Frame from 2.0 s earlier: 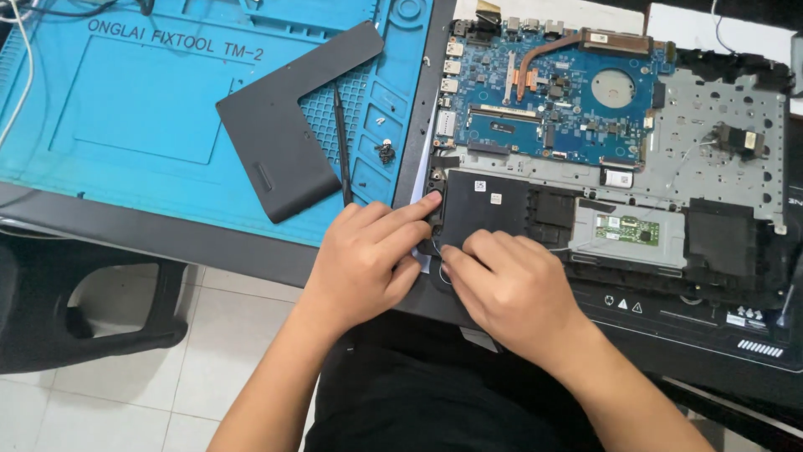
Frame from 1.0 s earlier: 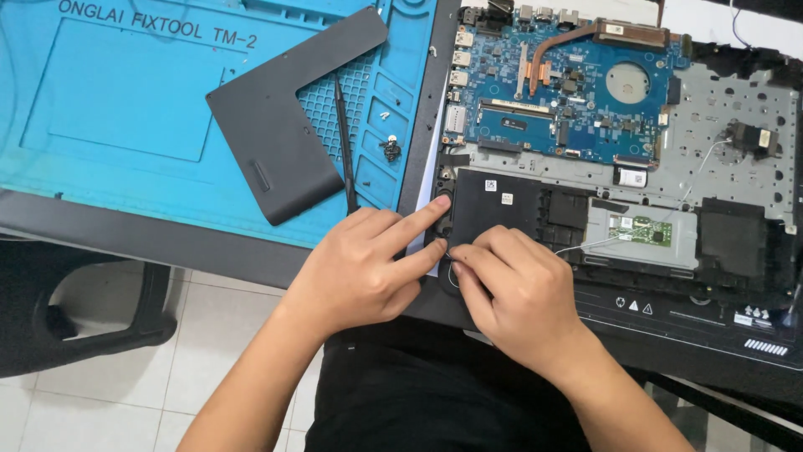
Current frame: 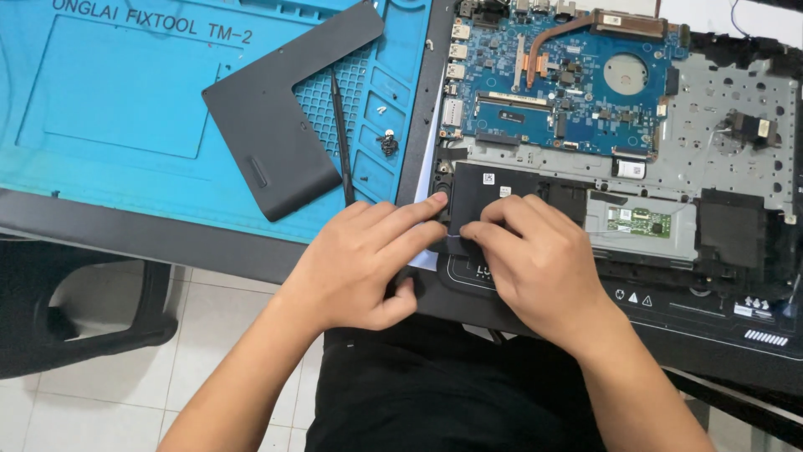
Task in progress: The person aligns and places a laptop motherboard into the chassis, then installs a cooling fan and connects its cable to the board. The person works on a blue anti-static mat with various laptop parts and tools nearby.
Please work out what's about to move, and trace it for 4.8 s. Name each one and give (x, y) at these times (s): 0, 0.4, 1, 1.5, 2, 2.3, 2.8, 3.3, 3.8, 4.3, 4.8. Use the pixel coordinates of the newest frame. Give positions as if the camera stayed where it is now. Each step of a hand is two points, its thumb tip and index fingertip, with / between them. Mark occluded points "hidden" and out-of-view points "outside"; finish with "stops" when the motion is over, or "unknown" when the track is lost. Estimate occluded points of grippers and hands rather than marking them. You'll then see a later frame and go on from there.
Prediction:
thin white-blue speaker cable with black speaker: (580, 231) (577, 231) (594, 234) (596, 254) (598, 268) (600, 255) (617, 229) (628, 247) (625, 240) (632, 245) (630, 238)
left hand: (404, 284)/(437, 234) (409, 277)/(434, 241) (410, 283)/(445, 239) (411, 285)/(448, 244) (412, 286)/(454, 244) (418, 294)/(471, 247) (433, 305)/(468, 250) (436, 307)/(473, 248) stops
right hand: (484, 244)/(469, 233) (475, 258)/(457, 248) (484, 244)/(469, 230) (488, 268)/(476, 255) (503, 280)/(487, 261) (512, 273)/(492, 253) (517, 247)/(506, 237) (526, 273)/(511, 257) (527, 256)/(507, 239) (533, 263)/(511, 246) (530, 256)/(513, 241)

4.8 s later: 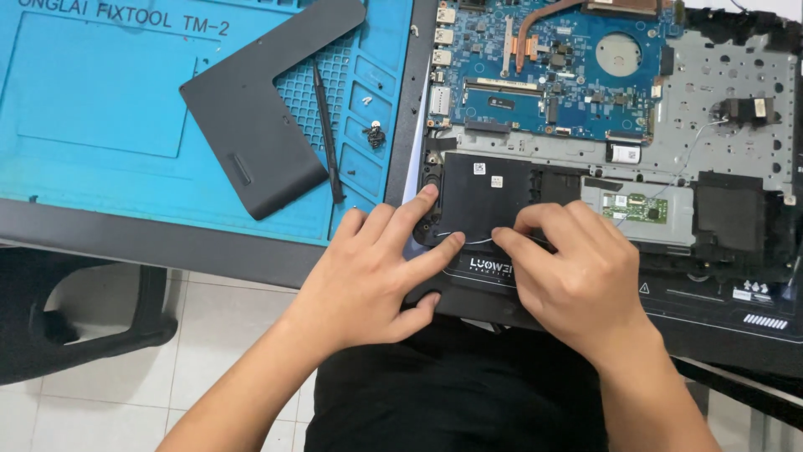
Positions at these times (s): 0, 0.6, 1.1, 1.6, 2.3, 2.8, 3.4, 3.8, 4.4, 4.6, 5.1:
thin white-blue speaker cable with black speaker: (621, 222) (616, 207) (621, 216) (620, 208) (605, 226) (608, 222) (622, 221) (627, 239) (636, 253) (636, 254) (653, 252)
left hand: (430, 301)/(456, 237) (431, 301)/(474, 240) (441, 303)/(470, 235) (437, 302)/(453, 233) (428, 298)/(447, 229) (434, 298)/(460, 236) (449, 306)/(468, 236) (453, 307)/(468, 234) (456, 310)/(466, 236) (476, 317)/(493, 244) (502, 327)/(507, 245)
right hand: (519, 244)/(501, 230) (512, 231)/(493, 220) (501, 251)/(502, 242) (502, 245)/(501, 233) (508, 258)/(493, 245) (507, 255)/(495, 243) (516, 244)/(506, 229) (535, 268)/(509, 244) (536, 273)/(516, 253) (539, 274)/(518, 252) (550, 263)/(534, 244)

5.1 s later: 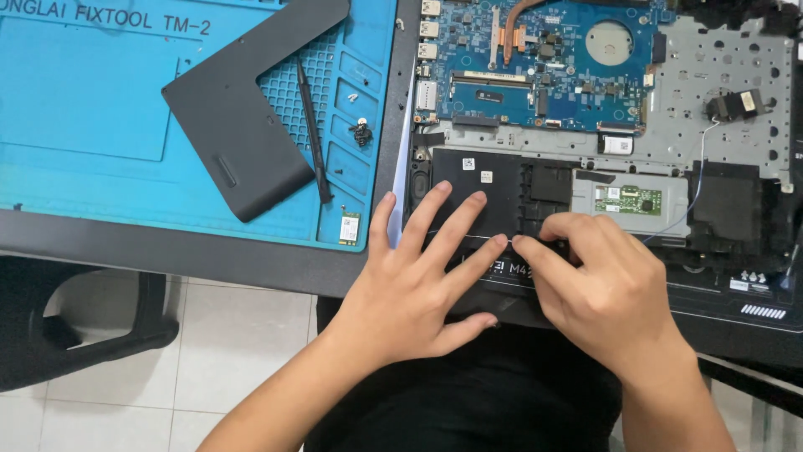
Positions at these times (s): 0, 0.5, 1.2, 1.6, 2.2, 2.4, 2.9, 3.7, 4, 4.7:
thin white-blue speaker cable with black speaker: (642, 242) (644, 234) (647, 213) (622, 216) (625, 248) (630, 267) (662, 268) (681, 258) (681, 245) (685, 241)
left hand: (493, 322)/(496, 239) (480, 312)/(481, 232) (478, 298)/(475, 243) (479, 300)/(475, 242) (475, 307)/(489, 232) (479, 306)/(492, 235) (485, 305)/(497, 236) (492, 301)/(519, 248) (496, 312)/(519, 249) (511, 312)/(533, 254)
right hand: (541, 255)/(523, 237) (544, 261)/(526, 246) (525, 240)/(518, 230) (518, 253)/(504, 233) (525, 267)/(507, 231) (533, 270)/(515, 242) (563, 277)/(544, 254) (572, 258)/(561, 245) (574, 246)/(582, 242) (574, 242)/(592, 241)

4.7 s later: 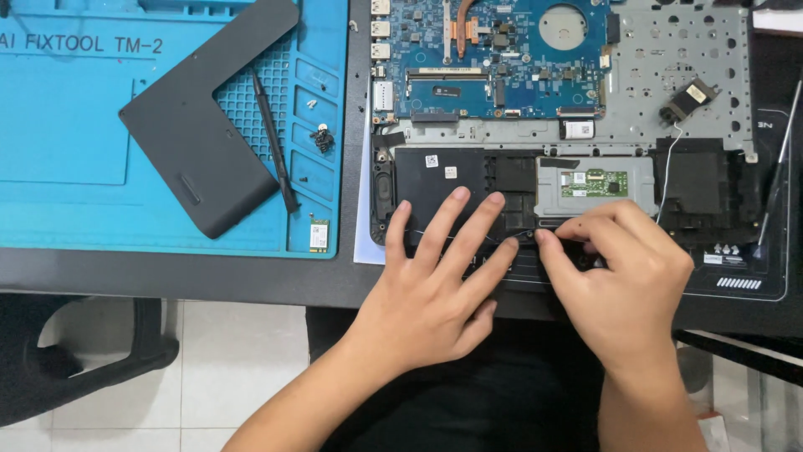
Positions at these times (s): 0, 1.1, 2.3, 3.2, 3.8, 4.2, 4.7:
thin white-blue speaker cable with black speaker: (656, 221) (540, 246) (547, 236) (549, 235) (552, 236) (551, 237) (552, 244)
left hand: (489, 305)/(505, 246) (489, 299)/(509, 246) (502, 301)/(508, 242) (502, 304)/(497, 251) (523, 307)/(512, 240) (523, 307)/(517, 235) (530, 305)/(512, 234)
right hand: (547, 229)/(565, 228) (534, 247)/(545, 247) (547, 236)/(561, 233) (549, 238)/(561, 235) (548, 232)/(567, 234) (544, 236)/(563, 241) (564, 250)/(564, 239)

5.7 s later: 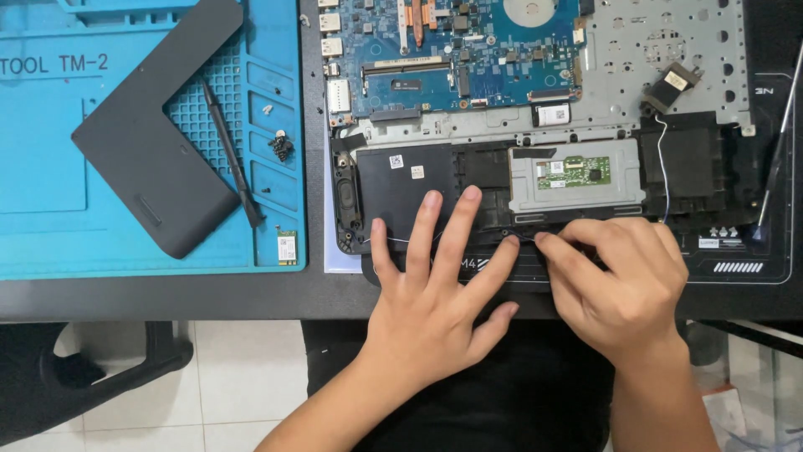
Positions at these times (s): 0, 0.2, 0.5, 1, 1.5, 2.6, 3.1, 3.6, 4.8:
open laptop chassis with blue motherboard: (536, 113) (536, 113) (536, 113) (538, 116) (536, 118) (537, 120) (535, 118) (531, 121) (533, 129)
left hand: (511, 305)/(512, 241) (512, 306)/(516, 237) (513, 307)/(514, 234) (532, 314)/(514, 239) (527, 316)/(517, 242) (502, 299)/(487, 245) (505, 303)/(492, 249) (531, 309)/(521, 245) (539, 313)/(514, 254)
right hand: (554, 245)/(542, 236) (553, 245)/(545, 236) (557, 242)/(546, 231) (552, 237)/(565, 235) (548, 237)/(578, 241) (553, 249)/(555, 243) (556, 250)/(554, 238) (560, 257)/(541, 237) (560, 269)/(541, 249)

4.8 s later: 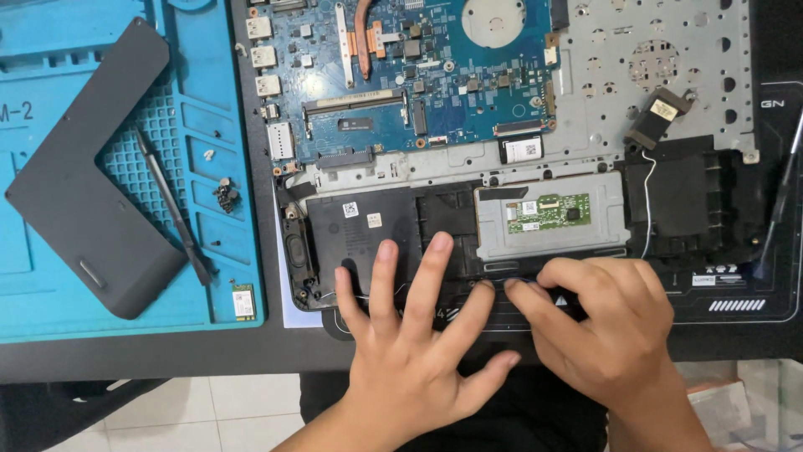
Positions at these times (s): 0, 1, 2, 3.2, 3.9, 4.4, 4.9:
thin white-blue speaker cable with black speaker: (521, 281) (516, 280) (519, 274) (524, 272) (523, 279) (526, 277) (543, 272)
left hand: (514, 351)/(485, 287) (507, 346)/(484, 283) (503, 343)/(488, 289) (490, 340)/(473, 284) stops
right hand: (537, 301)/(514, 283) (544, 301)/(524, 283) (541, 293)/(521, 279) (553, 290)/(524, 272) (530, 297)/(516, 281) (550, 290)/(533, 278) (547, 274)/(561, 272)

